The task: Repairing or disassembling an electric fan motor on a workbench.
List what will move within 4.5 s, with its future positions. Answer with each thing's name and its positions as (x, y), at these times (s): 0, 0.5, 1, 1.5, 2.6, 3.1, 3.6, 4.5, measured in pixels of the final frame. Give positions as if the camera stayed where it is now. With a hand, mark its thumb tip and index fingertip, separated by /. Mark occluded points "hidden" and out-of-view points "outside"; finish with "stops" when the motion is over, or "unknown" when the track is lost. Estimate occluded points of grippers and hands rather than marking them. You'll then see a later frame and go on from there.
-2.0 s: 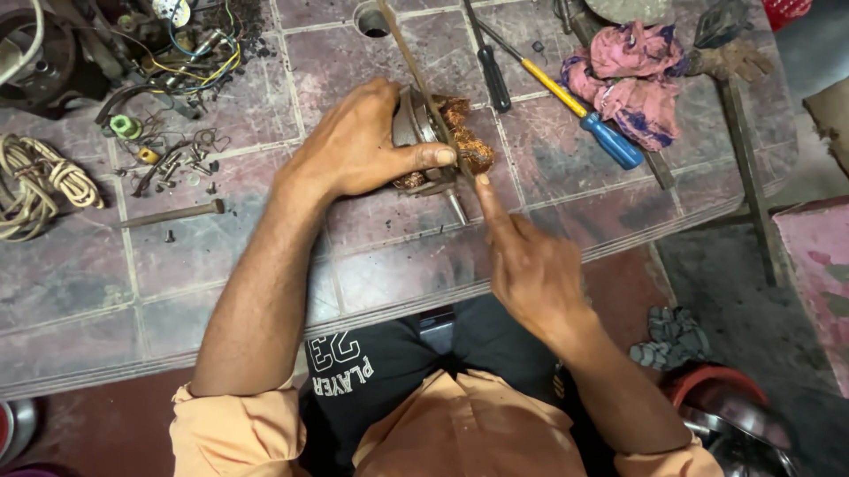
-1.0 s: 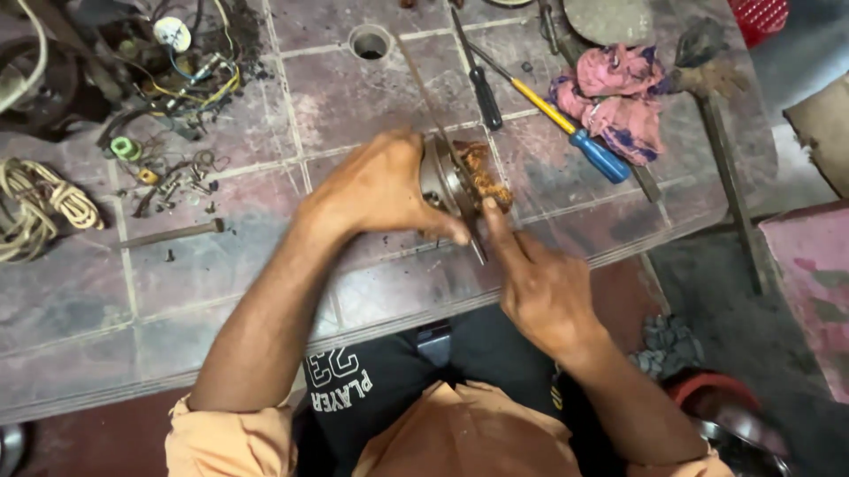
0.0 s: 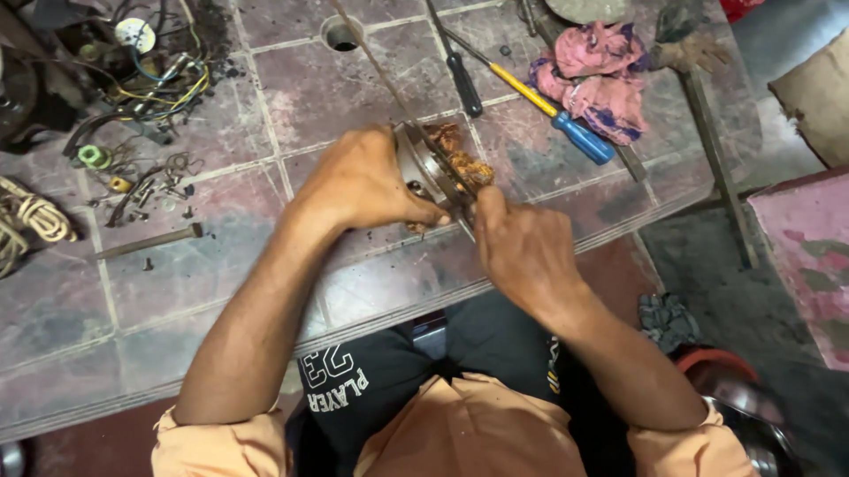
fan motor with copper windings: (431, 170) (424, 167) (424, 169) (421, 169) (431, 184) (409, 164) stops
long rusty saw blade: (403, 109) (470, 188) (464, 193) (449, 176) (414, 140) (402, 131) (403, 146) (450, 205)
left hand: (437, 222)/(421, 154) (428, 217)/(386, 170) (431, 220)/(411, 162) (426, 222)/(415, 155) (432, 232)/(389, 190) (414, 208)/(359, 181) (412, 209)/(352, 183) (421, 204)/(360, 166)
right hand: (481, 212)/(496, 219) (550, 292)/(555, 283) (544, 294)/(542, 282) (524, 282)/(525, 270) (491, 232)/(499, 232) (491, 234)/(496, 227) (488, 236)/(493, 226) (540, 276)/(546, 267)

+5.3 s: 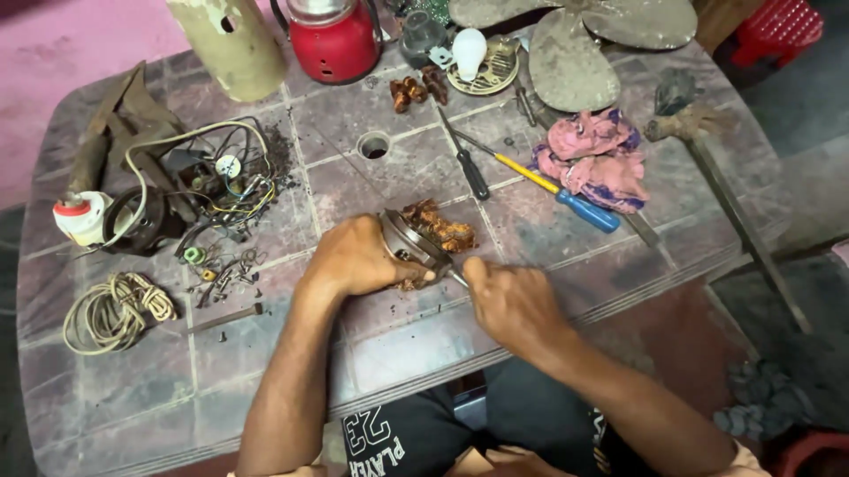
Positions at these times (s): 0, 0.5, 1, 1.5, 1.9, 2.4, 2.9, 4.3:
fan motor with copper windings: (417, 242) (419, 241) (422, 248) (385, 222) (385, 218) (385, 209) (383, 216) (380, 215)
long rusty saw blade: (402, 221) (395, 217) (400, 222) (398, 215) (407, 213) (387, 191) (391, 200) (367, 198)
left hand: (430, 277)/(397, 243) (427, 281)/(386, 250) (433, 285)/(387, 259) (397, 259)/(352, 228) (398, 249)/(347, 232) (402, 240)/(352, 221) (399, 246)/(349, 225) (398, 247)/(343, 228)
right hand: (485, 279)/(487, 283) (478, 269)/(483, 271) (467, 259)/(469, 256) (480, 266)/(484, 262) (492, 267)/(503, 267) (488, 258)/(499, 250) (494, 255)/(498, 246) (449, 232)/(448, 228)

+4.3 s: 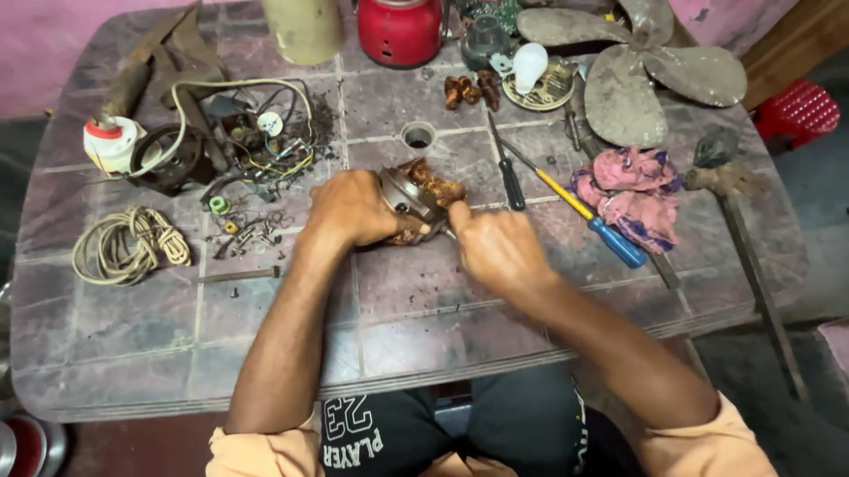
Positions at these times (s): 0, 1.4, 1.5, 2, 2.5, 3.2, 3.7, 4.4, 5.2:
long rusty saw blade: (401, 179) (434, 195) (402, 171) (406, 176) (437, 196) (406, 168) (402, 168) (461, 208) (405, 174)
right hand: (474, 228)/(474, 223) (527, 260)/(528, 254) (468, 229)/(466, 221) (473, 238)/(472, 231) (520, 268)/(514, 254) (474, 225)/(481, 224) (477, 229)/(481, 227) (555, 278)/(566, 273) (471, 231)/(472, 226)

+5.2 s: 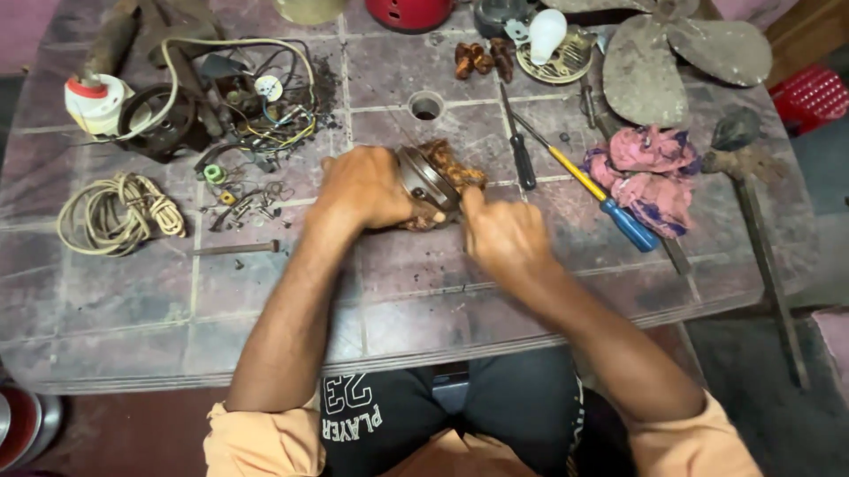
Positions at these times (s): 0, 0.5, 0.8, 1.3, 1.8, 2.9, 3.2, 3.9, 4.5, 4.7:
long rusty saw blade: (414, 150) (419, 146) (477, 192) (473, 190) (442, 171) (483, 109) (460, 168) (495, 222) (492, 213) (417, 148)
left hand: (437, 219)/(382, 188) (440, 217)/(386, 189) (444, 218)/(385, 181) (441, 219)/(384, 187) (439, 216)/(387, 181) (434, 228)/(401, 182) (437, 228)/(398, 185) (444, 225)/(392, 187) stops
right hand: (481, 212)/(482, 207) (503, 235)/(506, 231) (573, 268)/(591, 270) (562, 257)/(581, 262) (530, 244)/(539, 235) (552, 218)/(557, 219) (531, 259)/(542, 261) (577, 302)/(600, 301) (582, 284)/(597, 285) (494, 227)/(503, 231)

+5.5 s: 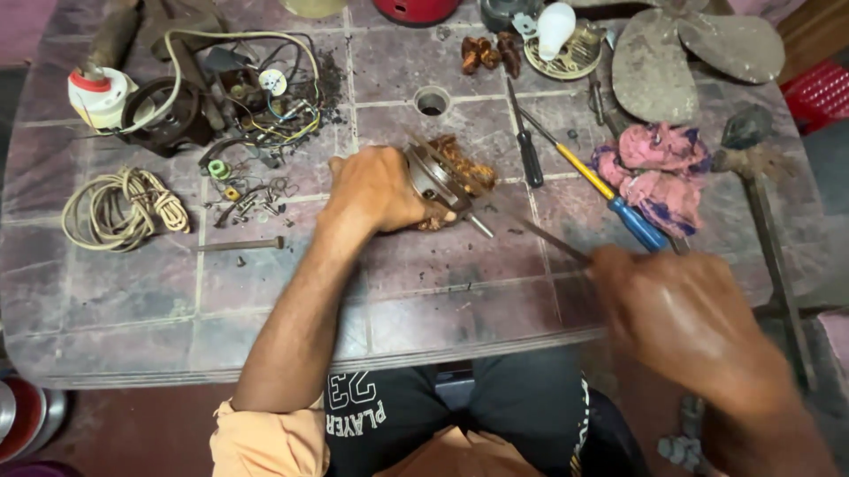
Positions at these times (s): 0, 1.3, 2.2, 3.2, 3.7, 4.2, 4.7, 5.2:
long rusty saw blade: (501, 204) (414, 132) (478, 191) (505, 208) (504, 203) (492, 205) (491, 206) (470, 191)
right hand: (607, 279)/(621, 278) (489, 215)/(497, 212) (571, 266)/(579, 263) (597, 283)/(623, 287) (599, 282)/(622, 284) (584, 286)/(608, 292) (592, 281)/(612, 284) (562, 259)/(577, 264)

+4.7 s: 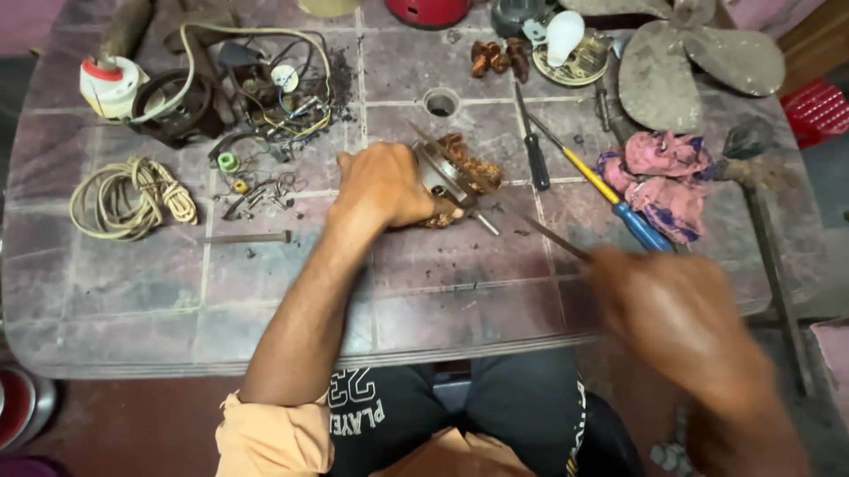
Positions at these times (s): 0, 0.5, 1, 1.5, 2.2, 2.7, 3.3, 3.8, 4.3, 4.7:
long rusty saw blade: (500, 199) (480, 183) (458, 165) (457, 165) (500, 211) (503, 57) (517, 83) (501, 80) (533, 69) (527, 75)
left hand: (458, 210)/(403, 174) (458, 210)/(403, 176) (457, 213)/(401, 179) (461, 208)/(400, 178) (458, 209)/(399, 181) (453, 215)/(403, 181) (446, 226)/(410, 174) (450, 231)/(412, 158) (466, 240)/(428, 151) (468, 197)/(435, 137)
right hand: (597, 274)/(617, 279) (568, 253)/(583, 258) (546, 244)/(554, 252) (549, 239)/(554, 244) (581, 277)/(594, 285) (543, 137)/(536, 124) (526, 160)/(520, 150) (523, 163)/(522, 159) (545, 150)/(543, 141) (534, 156)/(535, 146)

